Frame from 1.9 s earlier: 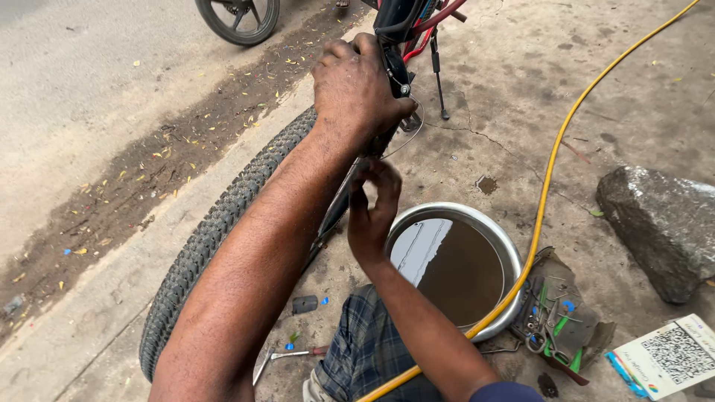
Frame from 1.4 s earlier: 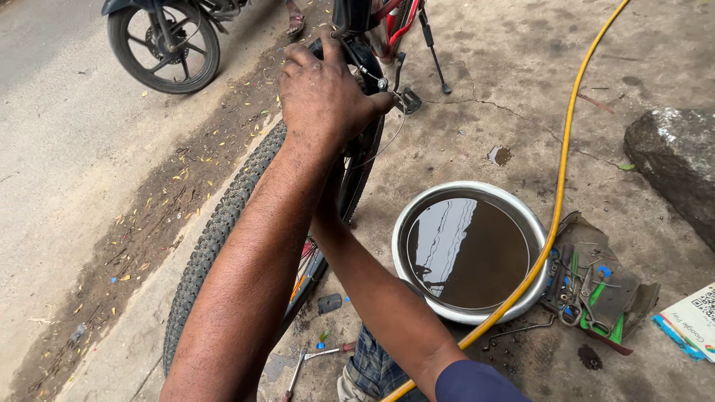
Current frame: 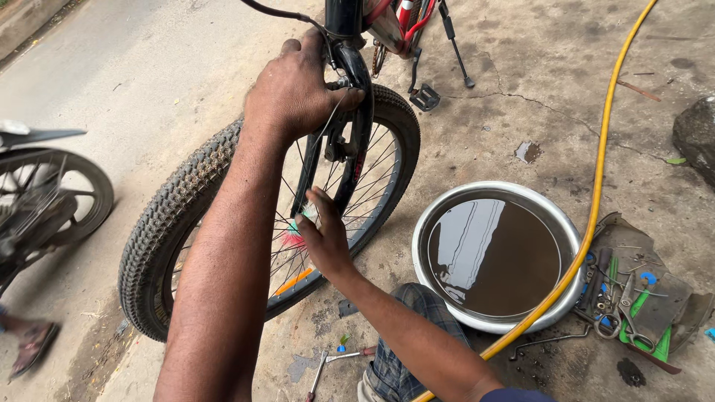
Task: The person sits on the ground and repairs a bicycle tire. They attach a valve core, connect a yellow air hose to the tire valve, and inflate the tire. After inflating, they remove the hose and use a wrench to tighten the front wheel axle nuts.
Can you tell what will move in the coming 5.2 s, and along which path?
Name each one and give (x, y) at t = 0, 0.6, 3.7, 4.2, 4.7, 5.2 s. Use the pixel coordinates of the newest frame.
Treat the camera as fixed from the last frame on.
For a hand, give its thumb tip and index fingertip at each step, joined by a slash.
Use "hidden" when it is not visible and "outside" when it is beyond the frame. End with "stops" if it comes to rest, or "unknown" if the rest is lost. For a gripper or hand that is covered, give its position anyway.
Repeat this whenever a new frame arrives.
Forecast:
red and black bicycle: (335, 140) (330, 141) (346, 165) (316, 136) (335, 132) (338, 135)
metal ring wrench: hidden hidden hidden (584, 317) (442, 175) (438, 141)
left hand: (355, 100)/(316, 37) (352, 95)/(310, 40) (322, 154)/(291, 119) (351, 86)/(284, 14) (350, 86)/(283, 16) (345, 86)/(282, 23)
right hand: (300, 216)/(309, 192) (330, 212)/(324, 209) (571, 334)/(596, 352) (580, 326)/(573, 317) (421, 148)/(417, 150) (422, 130)/(416, 133)

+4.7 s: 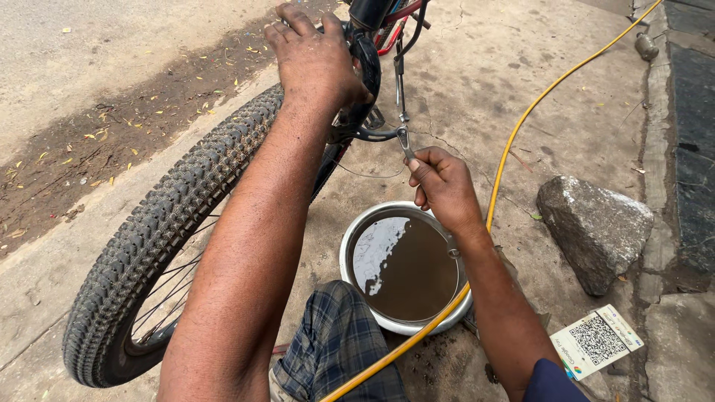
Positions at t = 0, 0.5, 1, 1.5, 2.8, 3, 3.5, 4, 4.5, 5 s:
red and black bicycle: (333, 128) (335, 132) (337, 130) (340, 131) (343, 132) (344, 131) (343, 130) (348, 123) (329, 121) (325, 123)
metal ring wrench: (426, 190) (428, 162) (457, 137) (425, 149) (431, 140) (425, 143) (419, 107) (412, 85) (376, 61) (360, 39)
left hand: (360, 92)/(319, 7) (356, 90)/(315, 12) (352, 95)/(312, 16) (352, 92)/(311, 19) (354, 87)/(309, 20) (352, 89)/(309, 22) (371, 71)/(311, 23) (369, 45)/(315, 25) (309, 28)/(302, 10) (298, 56)/(306, 41)
right hand: (414, 163)/(408, 164) (418, 149)/(408, 150) (416, 148)/(446, 138) (392, 139)/(410, 136) (397, 138)/(414, 133) (401, 143)/(403, 132) (387, 98)/(391, 103) (379, 78)/(382, 76) (347, 57)/(353, 54) (332, 59)/(338, 60)

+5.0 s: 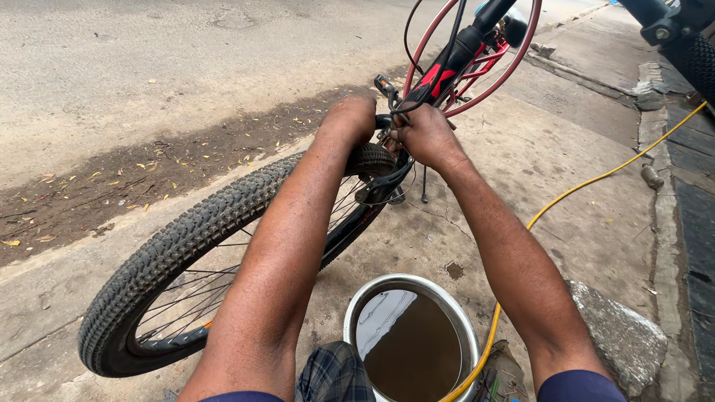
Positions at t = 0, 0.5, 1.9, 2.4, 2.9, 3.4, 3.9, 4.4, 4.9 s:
metal ring wrench: (419, 121) (400, 118) (405, 118) (410, 109) (420, 122) (431, 167) (430, 170) (433, 172) (428, 174)
left hand: (363, 124)/(370, 114) (374, 131)/(378, 124) (366, 131)/(376, 124) (399, 128)/(381, 122) (393, 121)/(383, 120) (380, 119)/(380, 119) stops
right hand: (393, 131)/(399, 133) (388, 117)/(391, 112) (378, 111)/(391, 114) (396, 107)/(397, 107) (395, 127)/(410, 129) (407, 154)/(417, 152) (412, 160)/(420, 154) (407, 165)/(423, 156) (410, 167)/(414, 153)

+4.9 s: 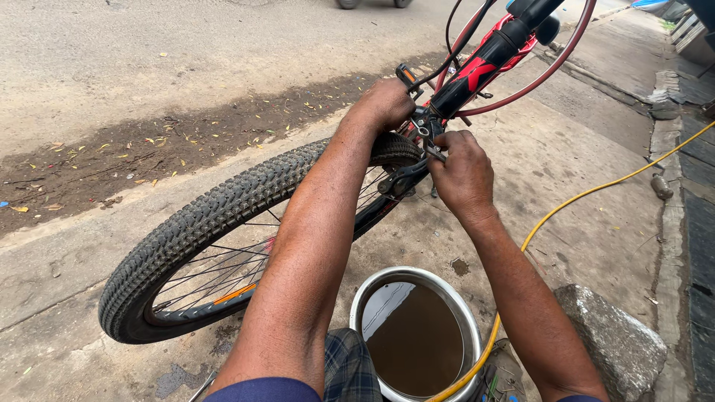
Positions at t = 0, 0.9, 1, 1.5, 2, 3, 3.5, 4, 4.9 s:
red and black bicycle: (393, 175) (388, 180) (390, 179) (389, 179) (388, 175) (382, 177) stops
metal ring wrench: (451, 168) (423, 133) (432, 127) (463, 230) (467, 230) (428, 152) (425, 156) (426, 159) (420, 151)
left hand: (401, 106)/(401, 106) (393, 89)/(391, 92) (397, 89)/(393, 91) (398, 85)/(395, 85) (399, 94)/(397, 88) (385, 101)/(390, 86) (386, 108)/(392, 93) (382, 108)/(391, 105) (391, 100)/(387, 105)
right hand: (433, 159)/(439, 145) (403, 121)/(412, 125) (416, 120)/(420, 128) (451, 199)/(441, 207) (454, 206)/(451, 212) (409, 137)/(403, 129) (402, 139)/(395, 132) (411, 137)/(404, 126) (405, 135)/(404, 123)

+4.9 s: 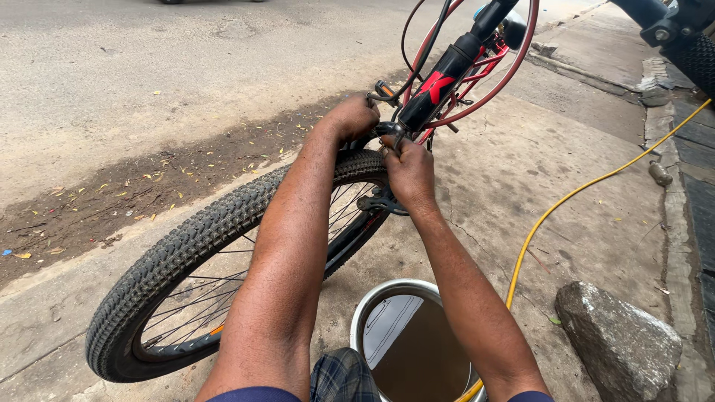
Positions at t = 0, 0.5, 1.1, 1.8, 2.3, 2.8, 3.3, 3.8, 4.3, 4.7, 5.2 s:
red and black bicycle: (366, 194) (367, 195) (367, 195) (373, 196) (372, 193) (394, 181) (392, 199) (385, 194) (365, 169) (330, 166) (300, 186)
metal ring wrench: (402, 163) (398, 166) (401, 171) (437, 247) (438, 260) (435, 258) (426, 261) (417, 248) (353, 209) (339, 220) (313, 229)
left hand: (372, 117)/(369, 121) (370, 120)/(371, 110) (372, 115)/(372, 113) (373, 107)/(375, 104) (384, 122)/(374, 102) (394, 207)/(381, 141) (405, 192)/(369, 130) (404, 191)/(365, 110) (361, 167)/(318, 106) (292, 161)/(231, 146) (192, 190)/(119, 187)
right hand: (386, 149)/(384, 138) (382, 156)/(378, 147) (389, 161)/(384, 152) (422, 223)/(416, 219) (421, 236)/(414, 235) (416, 233)/(409, 232) (405, 238)/(398, 239) (395, 227)/(389, 231) (338, 196)/(332, 199) (320, 204)/(315, 206) (290, 219)/(285, 227)

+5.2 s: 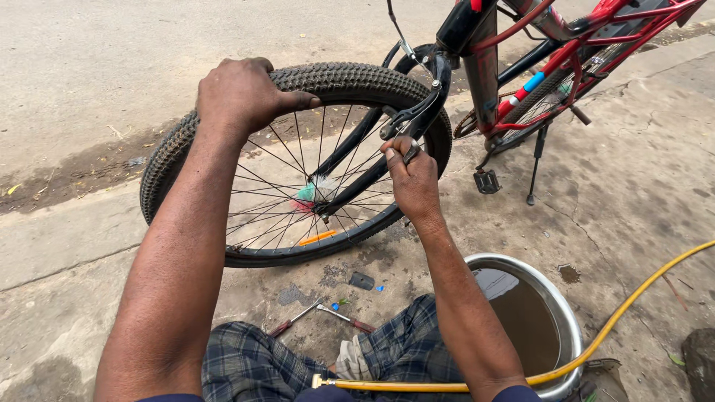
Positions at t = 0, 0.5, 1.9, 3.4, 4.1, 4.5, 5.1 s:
red and black bicycle: (408, 121) (412, 120) (413, 137) (412, 136) (424, 147) (428, 148) (430, 148)
metal ring wrench: (410, 163) (420, 178) (441, 227) (438, 286) (526, 148) (546, 88) (508, 120)
left hand: (318, 104)/(265, 91) (328, 101)/(294, 50) (437, 128)/(407, 67) (439, 131)/(406, 67) (454, 133)/(406, 62) stops
right hand: (391, 149)/(385, 155) (402, 160)/(393, 161) (427, 196)/(416, 193) (433, 246)/(424, 247) (499, 136)/(504, 152) (486, 94)/(506, 96) (477, 110)/(491, 115)

